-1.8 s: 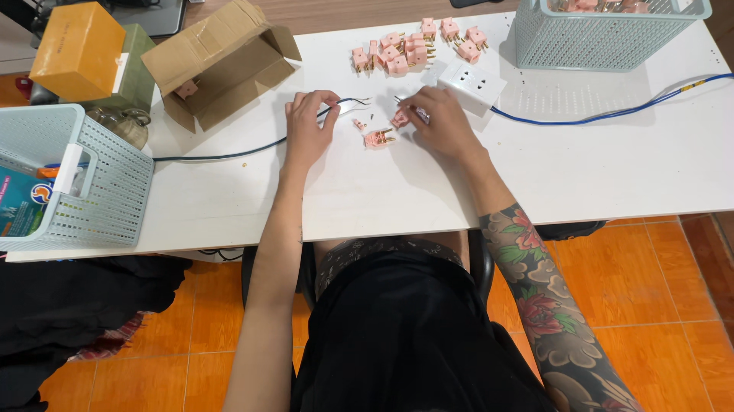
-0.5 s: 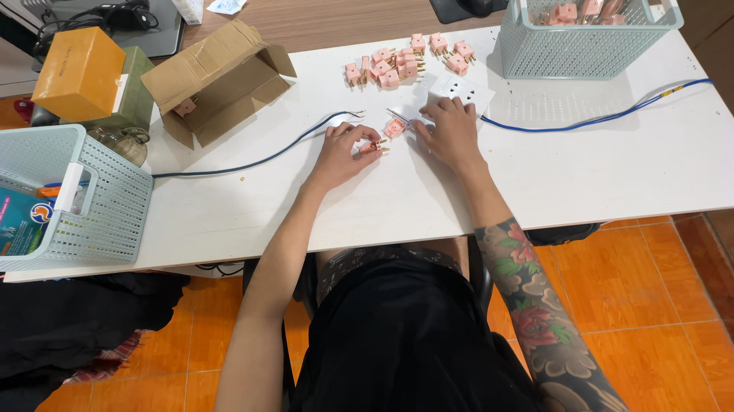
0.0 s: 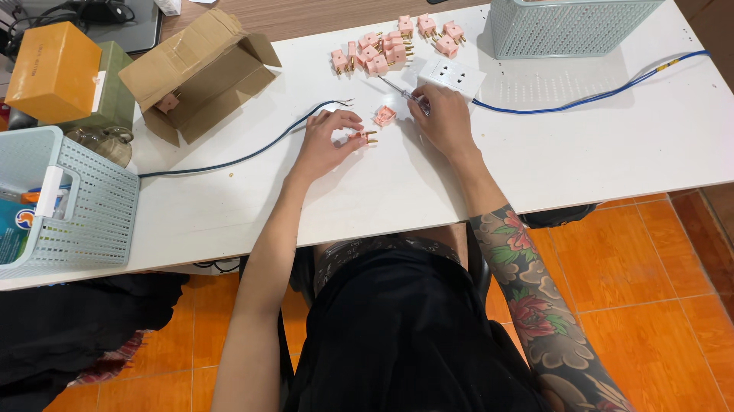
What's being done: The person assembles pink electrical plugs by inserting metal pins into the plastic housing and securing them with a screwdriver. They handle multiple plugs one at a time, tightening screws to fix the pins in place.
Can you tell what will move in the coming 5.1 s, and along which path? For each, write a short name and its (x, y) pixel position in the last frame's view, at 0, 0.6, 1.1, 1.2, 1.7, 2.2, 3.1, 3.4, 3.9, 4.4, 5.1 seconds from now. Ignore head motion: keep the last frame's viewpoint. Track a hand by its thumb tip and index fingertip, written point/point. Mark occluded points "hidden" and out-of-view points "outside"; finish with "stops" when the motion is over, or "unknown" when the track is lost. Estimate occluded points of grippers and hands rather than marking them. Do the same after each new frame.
clear-handled screwdriver: (404, 93) (400, 97) (388, 82) (383, 76) (382, 97) (380, 100) (371, 108) (369, 108) (372, 109) (369, 110) (365, 111)
right hand: (410, 101)/(415, 97) (399, 101)/(400, 93) (389, 75)/(384, 60) (385, 68)/(379, 67) (383, 94)/(387, 59) (375, 99)/(381, 67) (368, 106)/(369, 83) (365, 108)/(365, 87) (365, 111)/(370, 83) (364, 112)/(368, 84) (359, 113)/(356, 82)

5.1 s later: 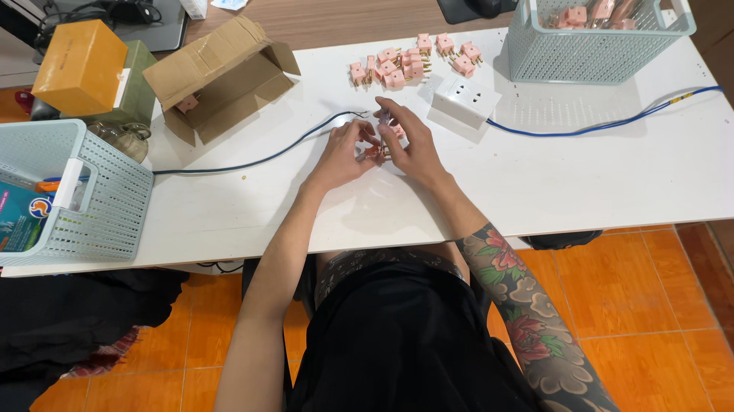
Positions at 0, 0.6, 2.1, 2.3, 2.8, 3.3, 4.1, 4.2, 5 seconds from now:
clear-handled screwdriver: (384, 126) (382, 128) (379, 130) (382, 131) (382, 131) (383, 130) (424, 140) (423, 134) (408, 139)
left hand: (382, 161)/(374, 133) (380, 161)/(374, 135) (382, 160)/(374, 141) (382, 160)/(375, 138) (382, 159)/(376, 137) (382, 158)/(373, 137) (381, 163)/(377, 137) (378, 159)/(378, 137) (377, 144)/(377, 126)
right hand: (378, 127)/(378, 97) (381, 125)/(376, 103) (371, 132)/(370, 108) (382, 127)/(376, 109) (378, 128)/(375, 109) (376, 128)/(375, 108) (406, 133)/(396, 120) (413, 138)/(397, 126) (409, 131)/(404, 128)

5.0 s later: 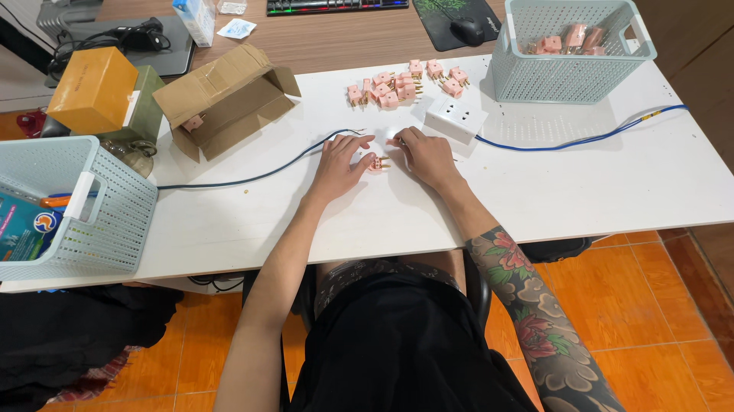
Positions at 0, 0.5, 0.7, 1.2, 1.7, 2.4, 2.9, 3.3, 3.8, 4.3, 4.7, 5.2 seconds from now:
clear-handled screwdriver: (403, 151) (393, 154) (393, 157) (392, 161) (390, 163) (390, 168) (382, 175) (383, 174) (384, 167) (391, 166) stops
pink plug cover: (397, 141) (375, 150) (374, 154) (371, 158) stops
left hand: (374, 156)/(373, 139) (370, 146)/(372, 131) (370, 148)/(370, 127) (368, 175)/(365, 131) (367, 171)/(366, 133) (362, 161)/(362, 141) (315, 129)/(317, 124) (317, 132)/(318, 129) (328, 133)/(334, 131) (354, 146)/(355, 135) (359, 154)/(361, 143) (359, 155)/(360, 143)
right hand: (403, 144)/(399, 141) (373, 159)/(372, 141) (376, 164)/(371, 144) (377, 169)/(374, 152) (374, 171)/(371, 154) (374, 174)/(371, 157) (375, 177)/(372, 161) (378, 176)/(372, 159) (376, 172)/(372, 150) stops

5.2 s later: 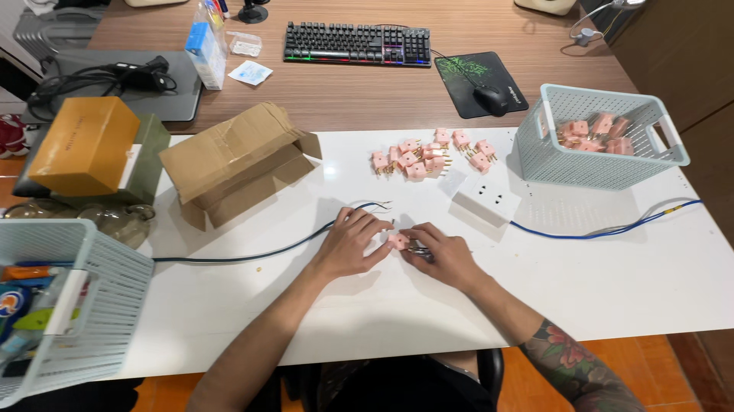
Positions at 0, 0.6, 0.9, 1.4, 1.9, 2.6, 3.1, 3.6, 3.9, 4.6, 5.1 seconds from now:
clear-handled screwdriver: (421, 248) (422, 249) (420, 249) (419, 252) (418, 251) (423, 247) (426, 244) (429, 244) (431, 244) (436, 237) (441, 231)
left hand: (391, 244)/(391, 228) (399, 249)/(397, 234) (398, 247)/(396, 236) (400, 247)/(397, 239) (398, 249)/(397, 235) (403, 252)/(403, 237) (398, 252)/(400, 224) (380, 241)/(388, 221) (380, 228)/(383, 219) (389, 227)/(385, 225) (399, 228)/(395, 224)
right hand: (405, 256)/(402, 234) (408, 255)/(403, 232) (408, 254)/(403, 232) (409, 258)/(402, 234) (407, 257)/(401, 231) (410, 255)/(404, 233) (412, 255)/(410, 229) (411, 253)/(409, 228) (415, 250)/(411, 237) (420, 242)/(417, 226) (425, 232)/(422, 221)

